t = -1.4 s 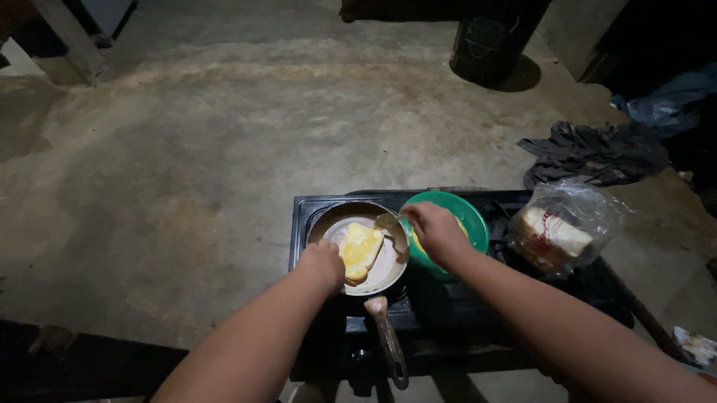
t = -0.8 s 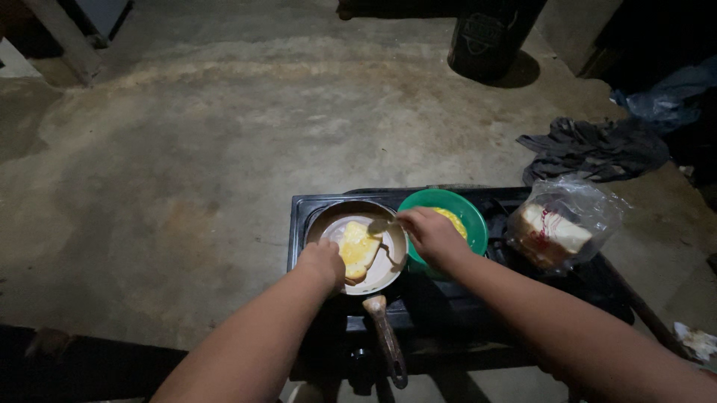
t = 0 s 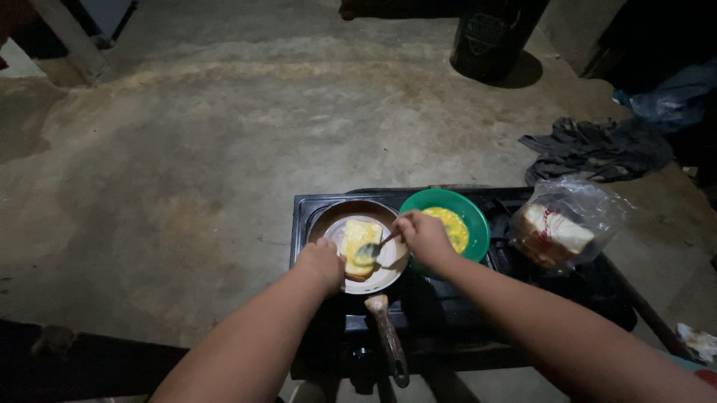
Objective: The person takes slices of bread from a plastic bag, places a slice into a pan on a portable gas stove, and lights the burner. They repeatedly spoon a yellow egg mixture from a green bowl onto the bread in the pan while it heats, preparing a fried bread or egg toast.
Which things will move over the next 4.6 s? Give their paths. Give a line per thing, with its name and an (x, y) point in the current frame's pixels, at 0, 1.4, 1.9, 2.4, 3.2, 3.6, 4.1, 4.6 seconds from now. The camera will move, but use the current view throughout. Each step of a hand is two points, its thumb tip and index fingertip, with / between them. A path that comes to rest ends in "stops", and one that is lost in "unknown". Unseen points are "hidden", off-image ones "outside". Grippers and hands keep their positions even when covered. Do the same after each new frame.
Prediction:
metal spoon: (381, 243) (396, 223) (389, 224) (394, 223) (397, 220) (385, 248) (382, 244) (387, 248)
left hand: (338, 275)/(338, 263) (361, 274)/(363, 244) (366, 276)/(368, 231) (351, 262)/(356, 226) (355, 265)/(360, 221) (338, 267)/(345, 245) (338, 270)/(338, 255) (338, 267)/(340, 251)
right hand: (401, 221)/(400, 224) (419, 208)/(416, 209) (413, 208)/(408, 211) (421, 205)/(416, 209) (428, 202)/(422, 206) (402, 246)/(394, 238) (399, 231)/(396, 230) (402, 227)/(399, 229)

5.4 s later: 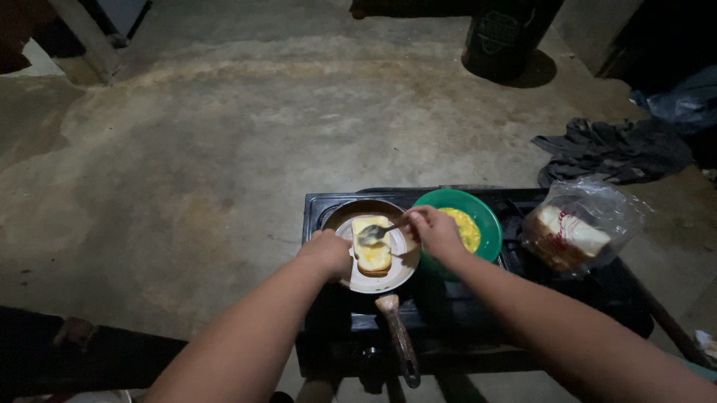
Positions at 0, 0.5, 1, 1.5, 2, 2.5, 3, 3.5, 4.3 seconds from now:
slice of white bread: (372, 245) (372, 245) (372, 245) (372, 245) (372, 245) (372, 245) (372, 244) (353, 245) (350, 246)
metal spoon: (389, 228) (384, 220) (382, 221) (381, 215) (394, 218) (395, 234) (419, 226) (400, 235) (383, 239)
left hand: (345, 263)/(351, 250) (348, 265)/(352, 251) (351, 264)/(354, 253) (351, 263)/(353, 256) (344, 270)/(348, 261) (340, 266)/(338, 256) (341, 264)/(340, 255) (340, 276)/(336, 257) (333, 267)/(329, 251)
right hand: (412, 214)/(406, 215) (406, 209)/(401, 209) (401, 211)/(396, 212) (400, 208)/(397, 207) (416, 207)/(412, 207) (420, 219)/(416, 221) (431, 214)/(430, 212) (418, 223)/(413, 223) (402, 228)/(394, 229)

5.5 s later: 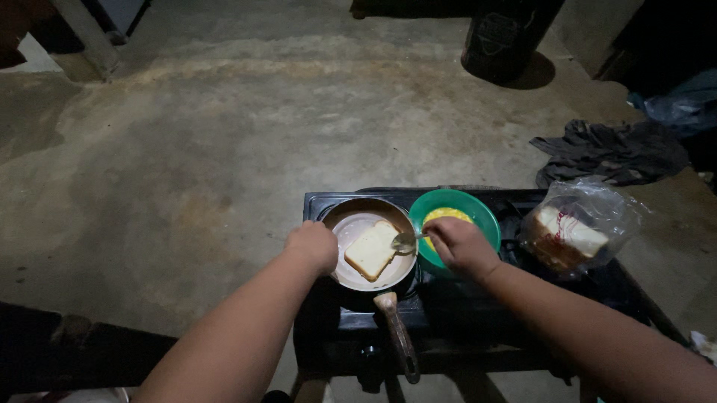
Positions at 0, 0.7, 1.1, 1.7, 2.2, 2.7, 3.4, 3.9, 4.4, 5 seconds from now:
metal spoon: (418, 236) (391, 231) (394, 234) (476, 216) (471, 221) (463, 247) (482, 228) (471, 258) (473, 250) (480, 231)
left hand: (324, 258)/(324, 247) (328, 255)/(327, 247) (329, 260)/(330, 248) (334, 264)/(333, 248) (336, 266)/(335, 248) (335, 262)/(334, 245) (332, 261)/(332, 246) (332, 261)/(333, 244) (332, 257)/(331, 245) (336, 270)/(331, 246)
right hand: (429, 235)/(426, 228) (416, 224)/(410, 222) (416, 224)/(411, 223) (494, 205)/(489, 204) (493, 210)/(485, 209) (487, 237)/(478, 235) (503, 217)/(494, 213) (491, 239)/(484, 241) (496, 234)/(487, 236) (506, 217)/(496, 219)

